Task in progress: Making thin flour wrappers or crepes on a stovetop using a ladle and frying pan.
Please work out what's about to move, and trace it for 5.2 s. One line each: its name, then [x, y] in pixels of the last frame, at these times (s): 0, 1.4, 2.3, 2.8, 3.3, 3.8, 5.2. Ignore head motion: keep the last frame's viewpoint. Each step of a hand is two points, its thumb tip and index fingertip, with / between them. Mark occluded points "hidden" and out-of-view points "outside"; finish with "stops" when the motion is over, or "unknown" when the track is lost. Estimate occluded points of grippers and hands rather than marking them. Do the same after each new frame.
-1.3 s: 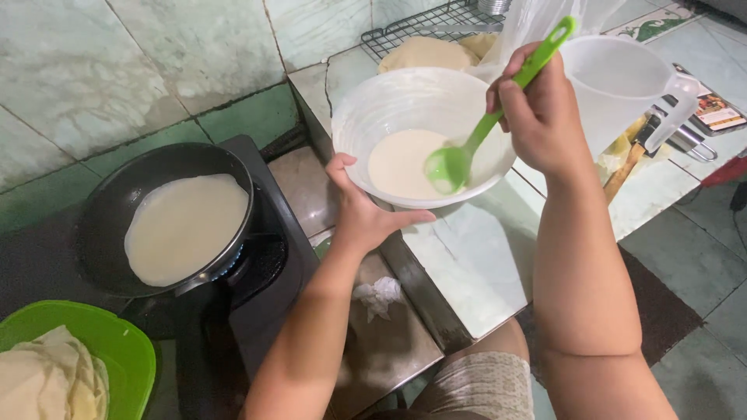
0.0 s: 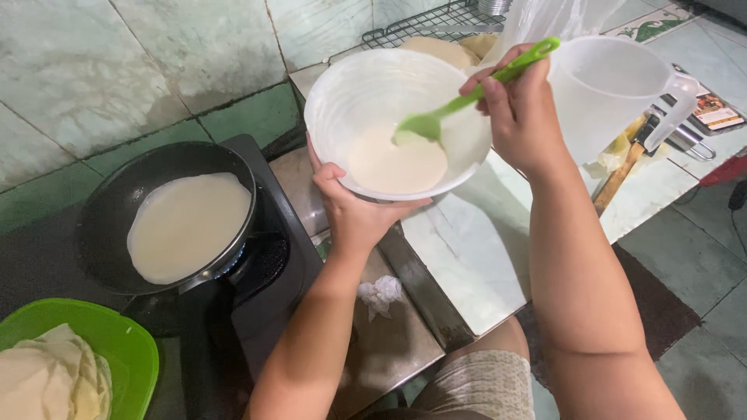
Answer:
white plastic mixing bowl: [397, 125] [403, 133] [411, 134] [408, 134] [404, 131] [404, 132] [395, 131]
green plastic ladle: [469, 97] [474, 97] [461, 121] [461, 96] [475, 122] [477, 93] [457, 112]
right hand: [491, 80]/[506, 69] [486, 84]/[501, 70] [487, 86]/[496, 69] [482, 82]/[493, 75] [496, 91]/[506, 84] [522, 65]/[532, 62] [495, 82]/[507, 72]

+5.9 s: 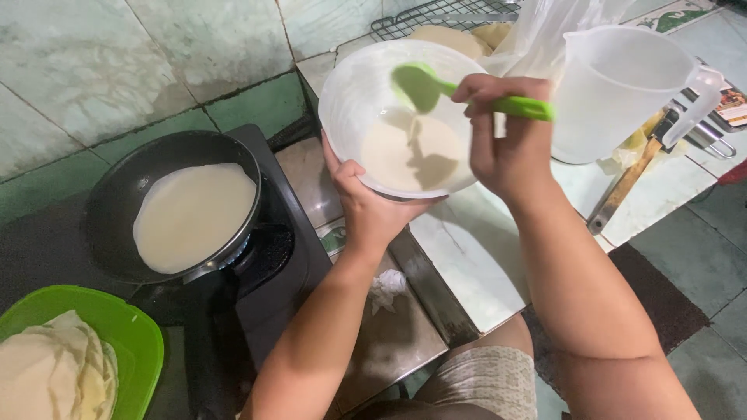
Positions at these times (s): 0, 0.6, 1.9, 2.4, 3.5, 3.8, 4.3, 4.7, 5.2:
white plastic mixing bowl: [409, 120] [429, 125] [425, 124] [426, 124] [435, 131] [415, 149] stops
green plastic ladle: [467, 94] [436, 108] [454, 108] [493, 101] [519, 85] [507, 105] [446, 159] [440, 169] [440, 169]
left hand: [443, 188]/[359, 160] [453, 197]/[371, 161] [448, 197]/[367, 159] [446, 195]/[368, 163] [447, 203]/[365, 160] [438, 210]/[363, 155] [377, 380]/[385, 381] outside [29, 400]/outside
right hand: [480, 99]/[498, 96] [437, 110]/[445, 95] [466, 108]/[482, 97] [498, 85]/[521, 74] [549, 55]/[567, 59] [526, 65]/[575, 45] [518, 106]/[538, 83] [546, 132]/[519, 119] [478, 234]/[478, 235]

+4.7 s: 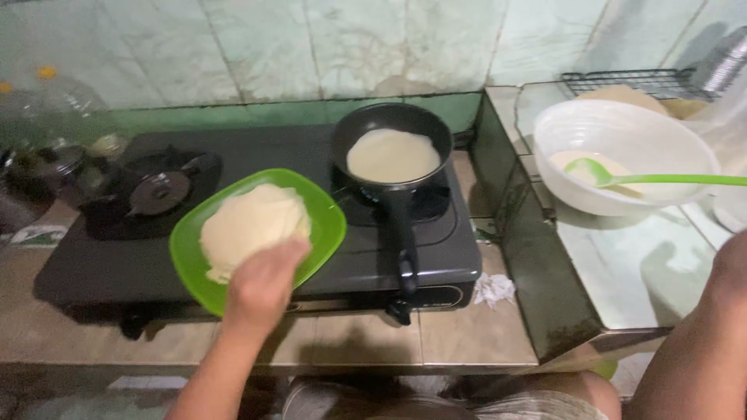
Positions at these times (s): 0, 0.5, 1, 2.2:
left hand: [297, 264]/[308, 246] [296, 216]/[294, 189] [279, 196]/[281, 170] [310, 200]/[307, 199]
right hand: outside/[731, 187] [648, 264]/[647, 266] [666, 257]/[661, 263] [654, 254]/[652, 264]

